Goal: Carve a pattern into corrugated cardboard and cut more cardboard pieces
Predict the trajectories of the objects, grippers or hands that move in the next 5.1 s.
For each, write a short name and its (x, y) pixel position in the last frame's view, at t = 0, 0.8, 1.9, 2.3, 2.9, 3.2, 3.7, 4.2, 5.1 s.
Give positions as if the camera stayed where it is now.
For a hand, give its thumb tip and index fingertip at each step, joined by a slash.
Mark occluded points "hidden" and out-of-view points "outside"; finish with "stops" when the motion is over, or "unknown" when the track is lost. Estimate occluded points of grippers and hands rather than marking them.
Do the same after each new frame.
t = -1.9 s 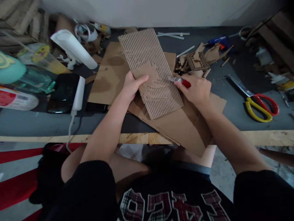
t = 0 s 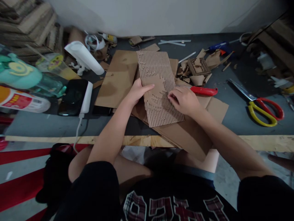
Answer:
right hand: (169, 97)/(169, 99) (168, 100)/(167, 98) (171, 97)/(169, 99) (170, 96)/(170, 99) (167, 101)/(166, 99) (167, 103)/(165, 100) (168, 100)/(162, 101) (169, 100)/(162, 102) (173, 94)/(165, 96)

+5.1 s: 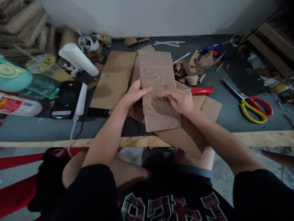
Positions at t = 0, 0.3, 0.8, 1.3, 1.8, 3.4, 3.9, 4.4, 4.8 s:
corrugated cardboard sheet with peeled pattern: (159, 91) (158, 87) (163, 96) (160, 92) (156, 88) (164, 93) (157, 123) (158, 74) (156, 95)
red utility knife: (199, 91) (199, 91) (199, 91) (199, 91) (197, 90) (217, 71) (184, 82) stops
left hand: (154, 89)/(152, 82) (153, 88)/(150, 81) (154, 88)/(154, 86) (151, 85)/(151, 83) (145, 82)/(147, 79) unknown
right hand: (168, 94)/(161, 97) (183, 81)/(177, 81) (166, 95)/(161, 96) (190, 73)/(188, 69) (196, 95)/(194, 89) (199, 81)/(204, 83) (175, 87)/(179, 85) unknown

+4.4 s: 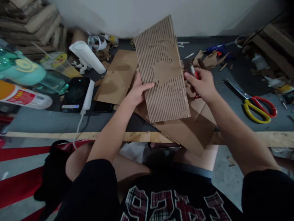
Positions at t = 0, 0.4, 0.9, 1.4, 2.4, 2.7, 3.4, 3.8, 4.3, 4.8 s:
corrugated cardboard sheet with peeled pattern: (162, 72) (160, 93) (155, 85) (154, 84) (155, 77) (151, 74) (150, 69) (154, 73) (157, 77) (161, 80)
red utility knife: (187, 80) (187, 80) (192, 86) (192, 93) (194, 82) (188, 91) (186, 93) (187, 93) (193, 88) (183, 102)
left hand: (152, 83)/(150, 71) (150, 81)/(150, 78) (146, 75)/(144, 74) (146, 75)/(142, 73) (144, 75)/(144, 72) (141, 72)/(147, 73) (155, 84)/(152, 80) (158, 86)/(155, 88) (159, 90)/(156, 93) (165, 95)/(161, 95)

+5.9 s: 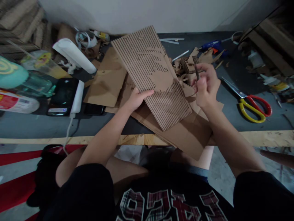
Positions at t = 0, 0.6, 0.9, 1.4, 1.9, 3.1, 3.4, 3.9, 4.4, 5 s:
corrugated cardboard sheet with peeled pattern: (152, 77) (148, 73) (146, 69) (146, 67) (144, 68) (146, 69) (146, 65) (146, 61) stops
red utility knife: (198, 75) (184, 92) (193, 80) (180, 79) (171, 78) (186, 98) (183, 99) (182, 101) (183, 95) (179, 99)
left hand: (154, 92)/(151, 86) (153, 89)/(152, 86) (152, 87)/(151, 86) (154, 86)/(151, 90) (154, 85)/(152, 89) stops
right hand: (203, 78)/(194, 68) (179, 88)/(182, 95) (178, 85)/(187, 75) (173, 82)/(177, 74) (165, 81)/(170, 84) (185, 100)/(181, 98) (183, 102)/(179, 93) (181, 103)/(178, 101) (182, 99)/(181, 99) (177, 98)/(175, 101)

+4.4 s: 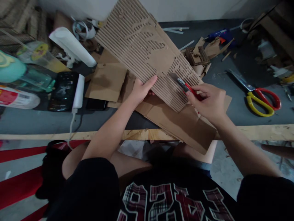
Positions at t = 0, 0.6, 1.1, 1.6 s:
corrugated cardboard sheet with peeled pattern: (150, 53) (151, 52) (156, 63) (161, 81)
red utility knife: (189, 88) (184, 92) (208, 78) hidden
left hand: (155, 75)/(153, 81) (157, 76)/(152, 81) (156, 77)/(151, 80) (156, 87)/(154, 84)
right hand: (188, 92)/(187, 93) (183, 91)/(180, 95) (204, 75)/(200, 80) (174, 96)/(167, 93)

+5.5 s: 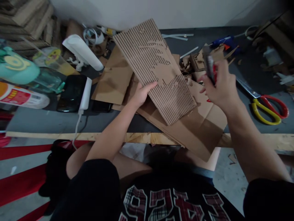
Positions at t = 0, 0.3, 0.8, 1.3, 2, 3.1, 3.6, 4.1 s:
corrugated cardboard sheet with peeled pattern: (155, 71) (155, 71) (153, 71) (154, 72) (152, 66) (156, 76) (156, 75) hidden
red utility knife: (212, 70) (186, 89) (183, 93) (183, 93) (182, 90) (205, 99) stops
right hand: (199, 81)/(200, 71) (182, 90)/(179, 76) (179, 94)/(176, 87) (180, 92)/(177, 84) (182, 89)/(181, 79) (167, 85)/(167, 87) (172, 80)/(171, 80) (183, 71)/(179, 72)

